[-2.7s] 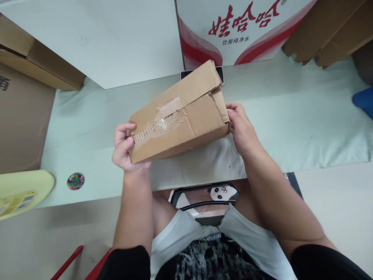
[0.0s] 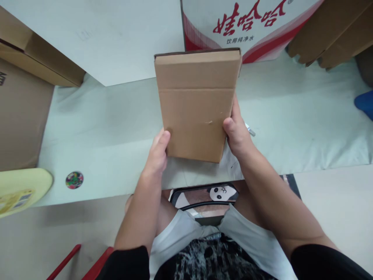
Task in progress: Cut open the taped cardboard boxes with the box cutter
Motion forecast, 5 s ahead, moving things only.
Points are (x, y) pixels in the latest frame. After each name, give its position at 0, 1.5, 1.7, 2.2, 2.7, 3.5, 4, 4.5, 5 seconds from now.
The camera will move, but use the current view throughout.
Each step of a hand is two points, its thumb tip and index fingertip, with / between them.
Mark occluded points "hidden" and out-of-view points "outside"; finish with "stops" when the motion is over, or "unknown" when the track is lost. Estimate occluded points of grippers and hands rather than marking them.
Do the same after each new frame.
small taped brown cardboard box: (197, 105) (197, 112) (197, 110) (192, 99) (187, 95) (185, 94) (186, 95) stops
left hand: (165, 129)/(175, 128) (175, 131)/(177, 133) (171, 130)/(175, 133) (162, 127)/(168, 123) (156, 129)/(160, 116) stops
right hand: (227, 124)/(219, 86) (221, 124)/(212, 97) (223, 123)/(213, 96) (223, 121)/(219, 99) (216, 117)/(218, 105) (233, 119)/(218, 102) (227, 118)/(217, 103) (223, 117)/(217, 105) (222, 117)/(216, 106)

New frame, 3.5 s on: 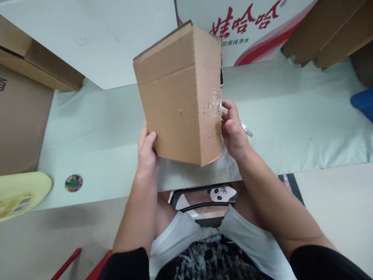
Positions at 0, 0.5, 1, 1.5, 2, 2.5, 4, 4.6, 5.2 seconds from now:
right hand: (227, 121)/(214, 103) (222, 120)/(213, 105) (218, 118)/(213, 107) (217, 119)/(213, 108) (215, 119)/(212, 108) (214, 120)/(213, 108) stops

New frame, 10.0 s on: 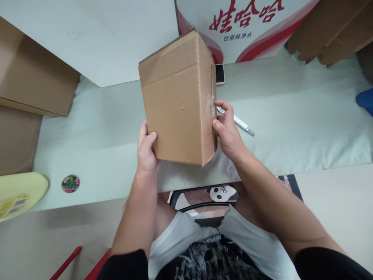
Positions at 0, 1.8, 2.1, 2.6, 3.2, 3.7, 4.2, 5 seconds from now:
small taped brown cardboard box: (180, 99) (180, 110) (176, 114) (170, 115) (169, 115) (168, 115) (164, 117) (171, 105)
left hand: (153, 131)/(154, 120) (156, 126)/(166, 121) (137, 149)/(137, 112) (160, 154)/(169, 138) (154, 152)/(161, 133) (147, 157)/(158, 132) (172, 174)/(163, 145) (139, 134)/(150, 132)
right hand: (210, 121)/(212, 105) (210, 144)/(198, 108) (202, 145)/(191, 120) (195, 148)/(184, 123) (199, 150)/(186, 123) (194, 149)/(186, 125) (203, 129)/(195, 115) (204, 151)/(197, 123)

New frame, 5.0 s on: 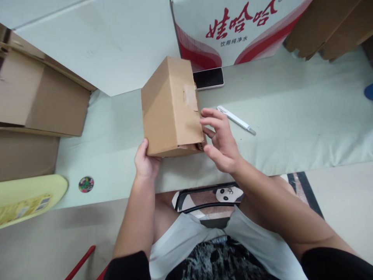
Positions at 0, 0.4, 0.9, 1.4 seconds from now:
small taped brown cardboard box: (173, 109) (167, 91) (174, 100) (177, 111)
left hand: (144, 137)/(154, 135) (138, 144)/(145, 124) (134, 154)/(129, 123) (150, 146)/(116, 124)
right hand: (202, 150)/(194, 124) (215, 132)/(212, 101) (197, 152)/(217, 94) (195, 140)/(216, 98)

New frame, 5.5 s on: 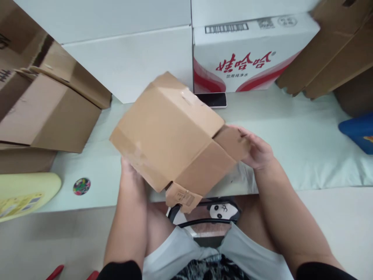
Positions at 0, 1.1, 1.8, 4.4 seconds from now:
small taped brown cardboard box: (176, 140) (369, 76) outside outside
left hand: (136, 138)/(141, 138) (151, 137)/(155, 137) (154, 139)/(157, 141) (185, 157)/(178, 160)
right hand: (245, 133)/(225, 127) (333, 145)/(340, 136) (356, 131)/outside (333, 71)/(357, 51)

